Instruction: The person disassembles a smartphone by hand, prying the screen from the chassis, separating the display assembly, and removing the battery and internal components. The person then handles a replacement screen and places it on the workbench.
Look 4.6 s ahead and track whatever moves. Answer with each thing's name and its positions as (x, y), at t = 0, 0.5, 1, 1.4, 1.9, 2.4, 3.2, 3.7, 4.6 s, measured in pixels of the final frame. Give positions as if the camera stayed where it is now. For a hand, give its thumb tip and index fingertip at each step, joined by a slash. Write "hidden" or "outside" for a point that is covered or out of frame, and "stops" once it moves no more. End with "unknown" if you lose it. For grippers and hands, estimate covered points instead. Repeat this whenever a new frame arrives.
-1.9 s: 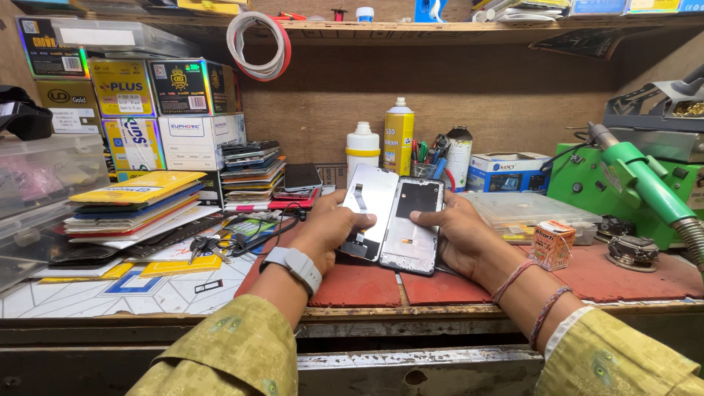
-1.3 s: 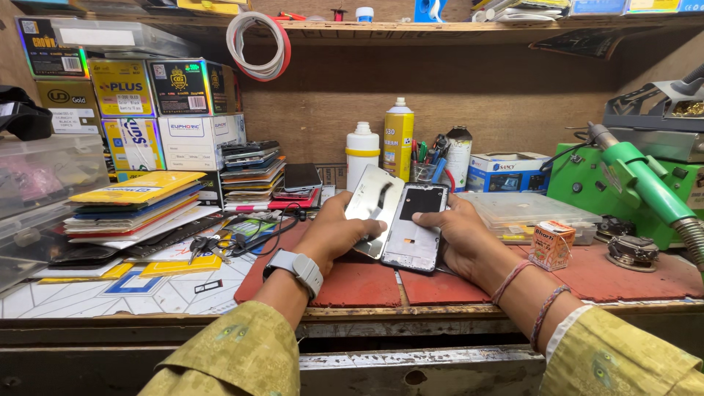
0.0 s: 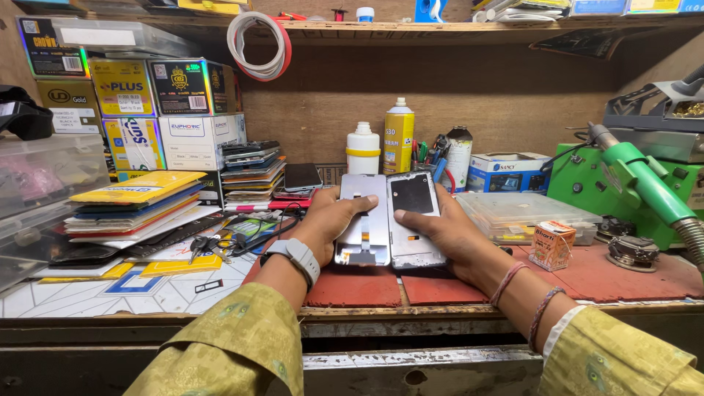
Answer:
smartphone display panel: (363, 220) (357, 221) (344, 204) (346, 198) (325, 174) (338, 173) (381, 201) (382, 215) (389, 208)
smartphone chassis: (416, 220) (420, 222) (425, 222) (425, 221) (404, 228) (391, 238) stops
left hand: (375, 202)/(371, 198) (367, 201)/(367, 200) (331, 184)/(336, 184) (341, 197)/(333, 178) (335, 177)/(323, 168) (340, 174)/(340, 168) (359, 187)/(372, 178) (369, 195)/(376, 199) (373, 200)/(379, 202)
right hand: (398, 216)/(407, 190) (404, 220)/(409, 195) (410, 217)/(413, 195) (415, 215)/(405, 208) (403, 225)/(392, 210) (402, 225)/(391, 214) (429, 192)/(427, 198) (426, 197)/(425, 202) (420, 196)/(417, 206)

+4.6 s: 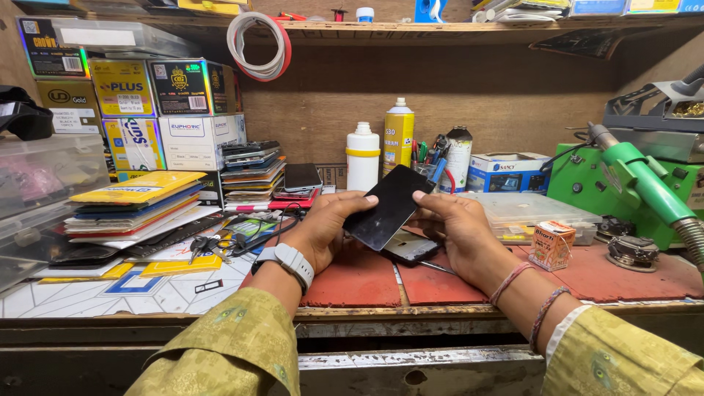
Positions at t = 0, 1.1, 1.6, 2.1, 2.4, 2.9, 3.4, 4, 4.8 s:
smartphone display panel: (388, 208) (305, 187) (281, 197) (257, 222) stops
smartphone chassis: (400, 243) (400, 243) (400, 243) (400, 243) (386, 237) (377, 212) (363, 215) (353, 222) (363, 218)
metal tweezers: (437, 266) (437, 266) (437, 266) (437, 266) (437, 266) (437, 266) (437, 266) (435, 257) (451, 257)
left hand: (373, 201)/(378, 202) (302, 183)/(295, 189) (303, 187)/(265, 200) (300, 190)/(336, 198) (301, 172)/(332, 187) (359, 189)/(356, 180) (347, 191)/(344, 186) (341, 193)/(334, 188) (350, 197)/(331, 184)
right hand: (419, 196)/(417, 206) (423, 196)/(416, 204) (423, 195)/(417, 204) (388, 230)/(400, 228) (383, 249)/(401, 226) (399, 200)/(387, 208) (400, 249)/(410, 255) (431, 238)/(430, 236) (397, 207)/(392, 216)

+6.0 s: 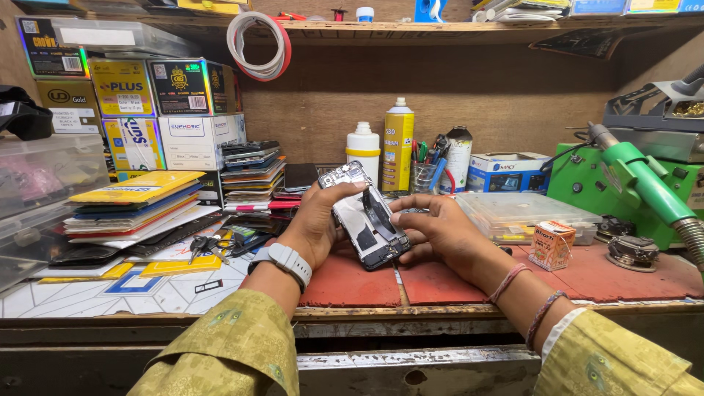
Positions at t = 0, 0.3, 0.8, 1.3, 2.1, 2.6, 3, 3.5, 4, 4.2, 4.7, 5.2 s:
smartphone chassis: (364, 215) (365, 216) (372, 220) (379, 220) (379, 210) (383, 209) (383, 209) (382, 211) (383, 209) stops
left hand: (359, 184)/(357, 175) (365, 193)/(361, 176) (360, 190)/(363, 181) (359, 202)/(359, 200) (362, 204)/(362, 196) (375, 228)/(365, 194) (373, 223)/(369, 198) (365, 209)/(369, 204) (363, 209)/(369, 203) (363, 208)/(366, 204) (353, 181)/(360, 180) (354, 181)/(361, 182)
right hand: (396, 218)/(390, 212) (395, 220)/(390, 186) (386, 231)/(384, 189) (397, 218)/(390, 206) (398, 219)/(391, 210) (403, 217)/(393, 208) (403, 219)/(395, 206) (407, 217)/(397, 211) (406, 217)/(394, 209) (406, 216)/(394, 208) stops

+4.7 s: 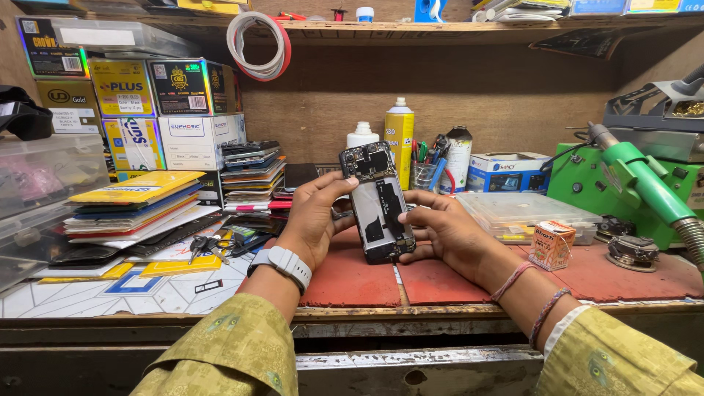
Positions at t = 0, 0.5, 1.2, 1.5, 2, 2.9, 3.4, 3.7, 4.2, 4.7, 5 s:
smartphone chassis: (378, 202) (379, 205) (380, 204) (374, 207) (384, 214) (379, 223) (377, 219) (376, 233) (371, 255) stops
metal tweezers: hidden hidden hidden hidden hidden hidden hidden hidden hidden (436, 238) (458, 248)
left hand: (353, 180)/(359, 179) (354, 180)/(361, 181) (356, 200)/(360, 200) (355, 194)/(362, 186) (329, 177)/(346, 182) (341, 188)/(349, 191) (342, 190)/(338, 186) (354, 204)/(345, 201) (373, 227)/(357, 233) (373, 227)/(364, 225) (370, 233)/(364, 229)
right hand: (404, 214)/(394, 200) (404, 215)/(393, 202) (404, 210)/(390, 193) (379, 236)/(384, 201) (379, 242)/(395, 206) (396, 215)/(386, 207) (397, 213)/(393, 205) (391, 217)/(389, 215) (408, 210)/(409, 211) (440, 242)/(440, 231) (447, 246)/(452, 240)

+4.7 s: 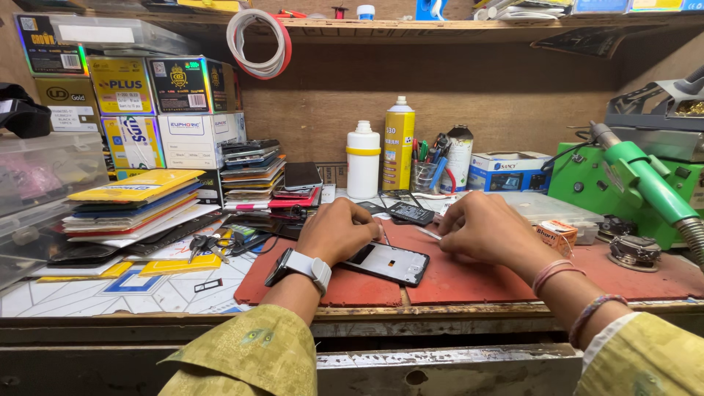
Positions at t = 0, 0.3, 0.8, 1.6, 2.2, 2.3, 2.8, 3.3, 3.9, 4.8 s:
black phone battery: (410, 213) (410, 213) (409, 213) (389, 191) (398, 201) (398, 201) (395, 202) (407, 197) (383, 202) (390, 208)
metal tweezers: (442, 240) (464, 251) (465, 250) hidden hidden hidden hidden hidden hidden hidden
left hand: (379, 229)/(370, 226) (376, 235)/(370, 231) (372, 226)/(364, 230) (348, 168)/(359, 179) (361, 188)/(365, 188) (363, 188)/(367, 188) (362, 192)/(366, 192) (382, 200)/(383, 190) (358, 202)/(347, 179) (373, 199)/(375, 195)
right hand: (446, 244)/(447, 234) (454, 248)/(459, 243) (410, 226)/(412, 205) (409, 185)/(394, 192) (404, 206)/(394, 202) (405, 213)/(393, 201) (419, 186)/(397, 205) (409, 207)/(406, 197) (421, 211)/(408, 173) (401, 209)/(388, 207)

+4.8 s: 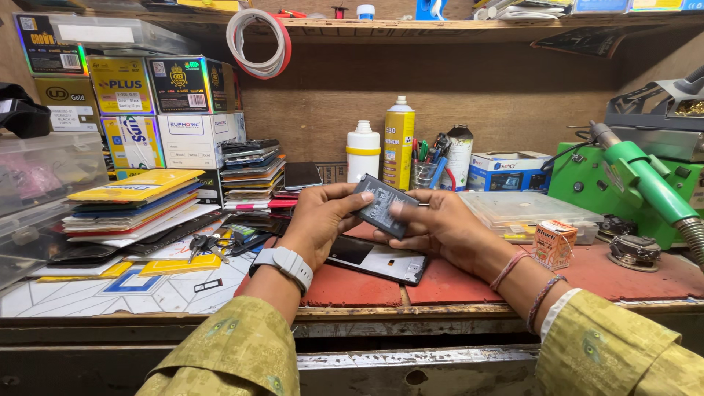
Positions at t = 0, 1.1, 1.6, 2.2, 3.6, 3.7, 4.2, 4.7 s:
black phone battery: (385, 206) (385, 205) (388, 202) (395, 196) (378, 255) (381, 254) (392, 241) (392, 240)
left hand: (369, 197)/(371, 193) (367, 195)/(371, 192) (364, 190)/(369, 184) (375, 197)/(371, 188) (360, 218)/(366, 223) (361, 216)/(365, 223) (381, 258)/(380, 229) (381, 259)/(380, 231)
right hand: (397, 207)/(384, 204) (407, 193)/(388, 202) (403, 200)/(392, 207) (411, 191)/(415, 193) (375, 272)/(375, 244) (378, 270)/(378, 242) (385, 262)/(383, 234) (384, 260)/(398, 239)

